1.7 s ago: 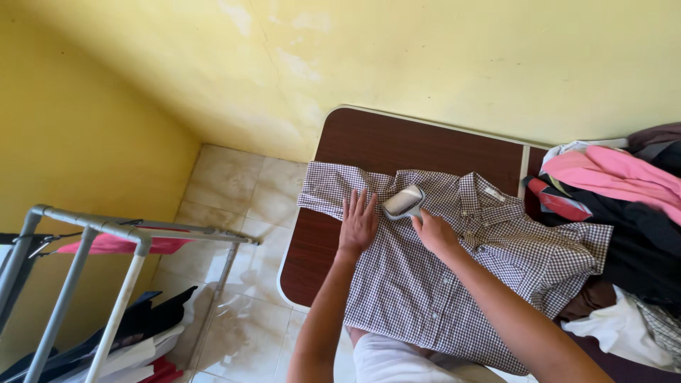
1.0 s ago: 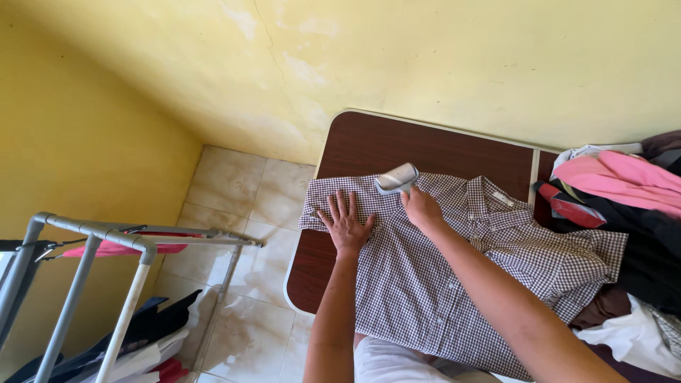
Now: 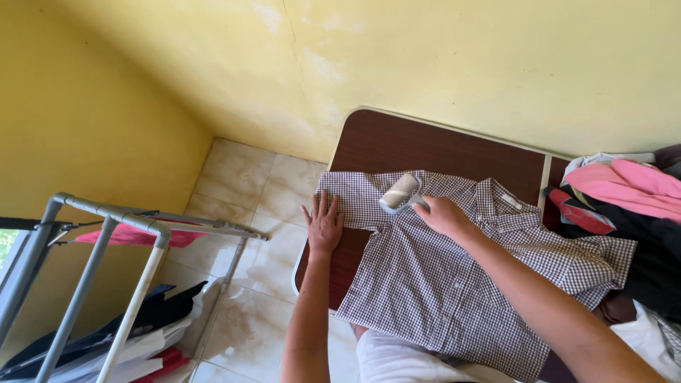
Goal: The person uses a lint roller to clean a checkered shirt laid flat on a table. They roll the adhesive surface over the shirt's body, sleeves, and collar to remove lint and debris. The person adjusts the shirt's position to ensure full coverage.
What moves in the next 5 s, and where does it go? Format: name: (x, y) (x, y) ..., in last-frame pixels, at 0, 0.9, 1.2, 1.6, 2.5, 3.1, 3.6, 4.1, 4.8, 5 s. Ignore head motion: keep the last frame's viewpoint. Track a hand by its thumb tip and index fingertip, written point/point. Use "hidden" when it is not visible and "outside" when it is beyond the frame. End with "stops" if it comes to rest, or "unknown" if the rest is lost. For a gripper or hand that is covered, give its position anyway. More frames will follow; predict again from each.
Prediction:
grey-handled lint roller: (402, 196) (397, 212) (420, 206) (393, 200) (381, 193) (395, 199) (496, 201) (511, 202) outside (578, 238)
checkered long-sleeve shirt: (463, 274) (457, 276) (463, 275) (465, 276) (462, 271) (460, 269) (466, 276) (474, 279) (561, 300) (554, 303)
left hand: (343, 216)/(335, 197) (388, 286)/(382, 261) (416, 274)/(407, 249) (441, 270)/(438, 241) (394, 261)/(384, 236) (386, 262)/(374, 237) (384, 258)/(376, 246) (388, 252)/(383, 245) (494, 289)/(490, 273) (432, 245)/(423, 229)
right hand: (416, 209)/(424, 217) (407, 220)/(422, 224) (432, 217)/(439, 222) (401, 209)/(412, 211) (392, 202)/(404, 203) (410, 209)/(422, 212) (501, 220)/(511, 215) (518, 225)/(522, 219) outside (587, 264)/(592, 265)

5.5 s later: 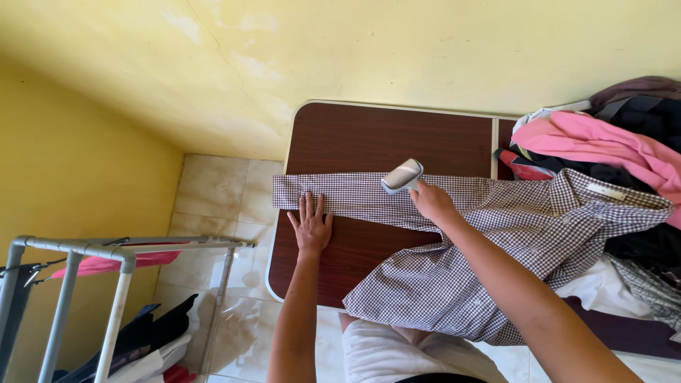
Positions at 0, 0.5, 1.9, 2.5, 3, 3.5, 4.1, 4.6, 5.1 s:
grey-handled lint roller: (403, 178) (453, 231) (359, 203) (347, 205) (303, 185) (332, 210) (420, 221) (411, 172) (423, 177)
checkered long-sleeve shirt: (500, 250) (495, 259) (479, 253) (472, 250) (466, 241) (470, 248) (434, 247) (412, 222) (432, 241)
left hand: (331, 214)/(319, 195) (330, 210)/(318, 194) (275, 212)/(269, 197) (268, 201)/(269, 195) (264, 204)/(265, 199) (260, 196)/(260, 192) (177, 166)/(171, 164) (206, 162)/(193, 158) (375, 329)/(374, 324)
right hand: (411, 190)/(420, 188) (465, 242)/(475, 240) (371, 212)/(378, 205) (357, 217)/(366, 212) (310, 191)/(323, 188) (338, 221)/(348, 221) (418, 236)/(430, 229) (414, 195)/(419, 196) (428, 200)/(427, 202)

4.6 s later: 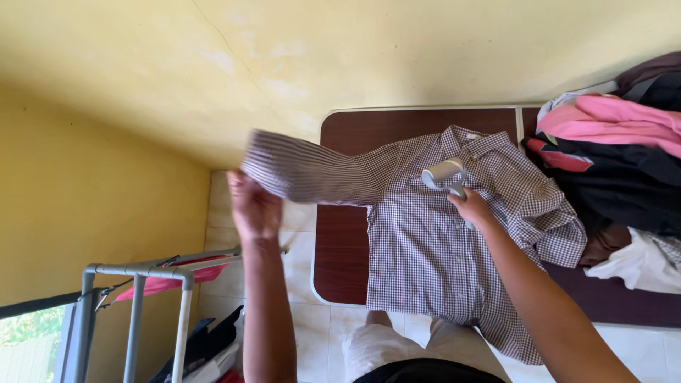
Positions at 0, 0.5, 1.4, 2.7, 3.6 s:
grey-handled lint roller: (445, 177) (460, 182) (409, 160) (390, 150) (372, 184)
checkered long-sleeve shirt: (458, 229) (474, 246) (465, 245) (464, 239) (443, 231)
left hand: (259, 181)/(247, 178) (424, 337)/(423, 332) (416, 338)/(417, 331) (405, 236)/(383, 214) (378, 249)/(348, 221)
right hand: (449, 200)/(454, 201) (466, 205)/(464, 206) (412, 172)/(413, 173) (397, 163)/(400, 168) (376, 193)/(385, 196)

